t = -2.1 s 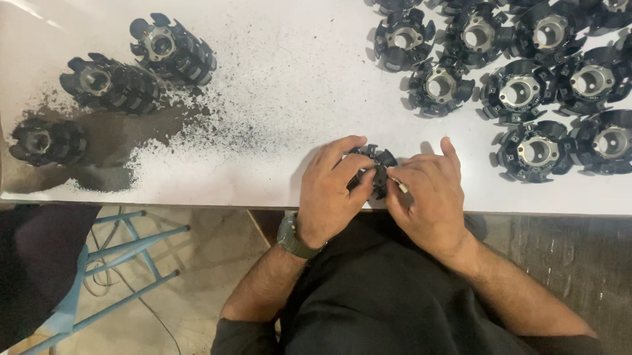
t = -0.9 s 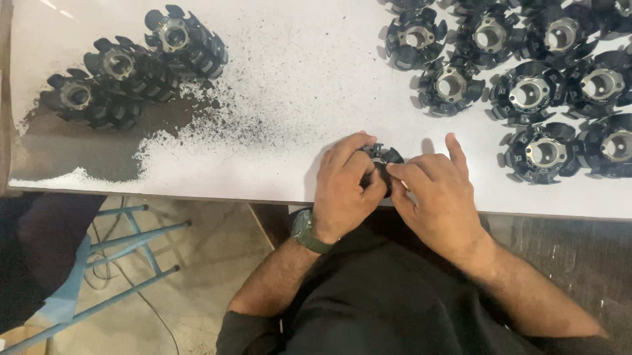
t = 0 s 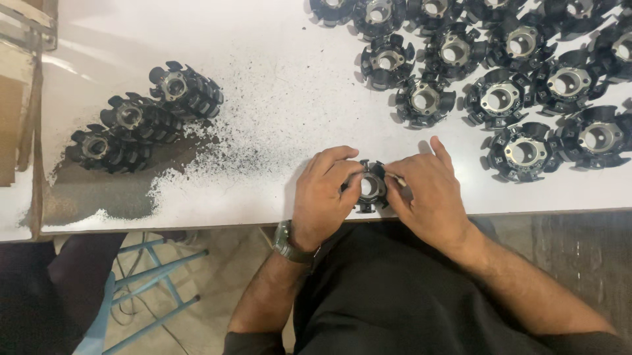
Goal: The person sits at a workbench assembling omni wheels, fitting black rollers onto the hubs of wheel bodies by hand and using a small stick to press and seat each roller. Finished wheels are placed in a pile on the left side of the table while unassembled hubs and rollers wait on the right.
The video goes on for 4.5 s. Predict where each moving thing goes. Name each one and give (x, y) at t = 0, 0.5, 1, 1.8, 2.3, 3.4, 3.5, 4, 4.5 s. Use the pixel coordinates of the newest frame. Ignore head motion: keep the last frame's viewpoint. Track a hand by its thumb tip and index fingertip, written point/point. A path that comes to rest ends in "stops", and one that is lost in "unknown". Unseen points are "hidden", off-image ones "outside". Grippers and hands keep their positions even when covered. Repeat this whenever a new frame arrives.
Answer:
small pale stick tool: (397, 178) (397, 193) (389, 189) (462, 130) (443, 131) (430, 194) (419, 196) (412, 208) (413, 210)
black wheel with metal hub: (368, 186) (369, 188) (370, 188) (433, 138) (426, 140) (430, 85) stops
black wheel with metal hub: (174, 86) (174, 86) (174, 86) (174, 86) (207, 101) (376, 185) (376, 185) (380, 195) (384, 198)
left hand: (358, 178)/(358, 168) (362, 178)/(361, 168) (356, 186)/(354, 177) (298, 161)/(280, 141) (244, 111)/(192, 53) (385, 202)/(396, 182) (380, 196)/(384, 181) (380, 200)/(378, 188) (380, 200)/(379, 191)
right hand: (390, 182)/(388, 169) (388, 193)/(386, 182) (384, 193)/(383, 182) (454, 142)/(459, 133) (438, 134)/(436, 123) (425, 196)/(434, 182) (414, 199)/(421, 186) (402, 206)/(401, 194) (404, 207)/(407, 197)

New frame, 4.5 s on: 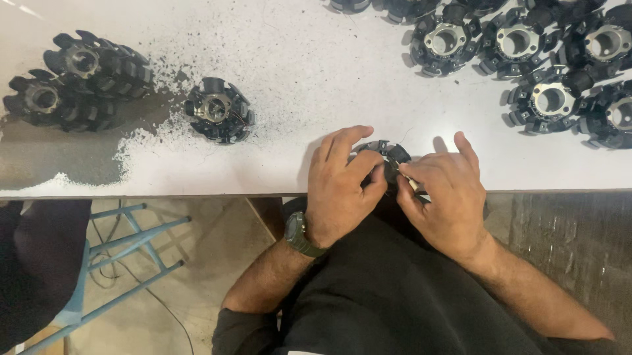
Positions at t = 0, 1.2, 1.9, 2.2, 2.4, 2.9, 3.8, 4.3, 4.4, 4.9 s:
small pale stick tool: (411, 182) (414, 179) (417, 166) (415, 163) (414, 164) (413, 157) (400, 171) (487, 84) (484, 77) (481, 86)
black wheel with metal hub: (381, 169) (382, 165) (380, 167) (377, 164) (379, 165) (384, 166) (382, 169) (463, 93) (459, 86) (457, 86)
black wheel with metal hub: (216, 107) (216, 107) (216, 107) (216, 107) (216, 107) (216, 107) (216, 107) (216, 107) (216, 107) (368, 158)
left hand: (377, 170)/(377, 161) (380, 167)/(377, 162) (381, 167)/(371, 151) (372, 157)/(366, 144) (374, 163)/(374, 133) (378, 163)/(383, 148) (364, 166)/(362, 158) (197, 119)/(141, 105) (242, 114)/(153, 76) (378, 190)/(377, 116)
right hand: (401, 179)/(406, 168) (406, 177)/(407, 168) (409, 164)/(415, 153) (406, 161)/(410, 149) (406, 162)/(410, 149) (403, 160)/(408, 148) (395, 172)/(396, 164) (480, 92)/(486, 88) (482, 82)/(486, 79) (475, 87)/(480, 82)

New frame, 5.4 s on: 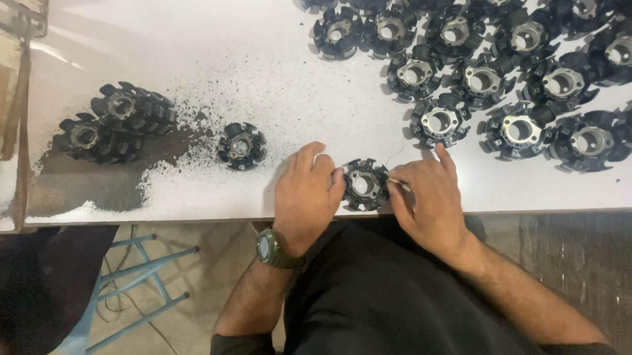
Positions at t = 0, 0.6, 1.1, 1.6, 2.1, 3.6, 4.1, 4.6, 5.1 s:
small pale stick tool: (400, 183) (398, 195) (398, 195) (397, 192) (383, 187) (399, 183) (394, 196) (383, 188) (405, 142)
black wheel with metal hub: (363, 184) (371, 188) (372, 188) (373, 187) (373, 187) (373, 192) (373, 193) (375, 191) (363, 97)
left hand: (340, 172)/(330, 168) (368, 190)/(365, 180) (369, 188)/(368, 179) (373, 188)/(366, 189) (372, 189)/(364, 189) (373, 194)/(375, 181) (362, 186)/(361, 177) (362, 193)/(361, 184) (273, 151)/(205, 109)
right hand: (393, 186)/(394, 175) (391, 196)/(394, 185) (391, 194)/(390, 183) (389, 193)/(389, 182) (389, 195)/(386, 188) (390, 185)/(392, 173) (385, 197)/(388, 188) (385, 195)/(383, 188) (403, 145)/(413, 141)

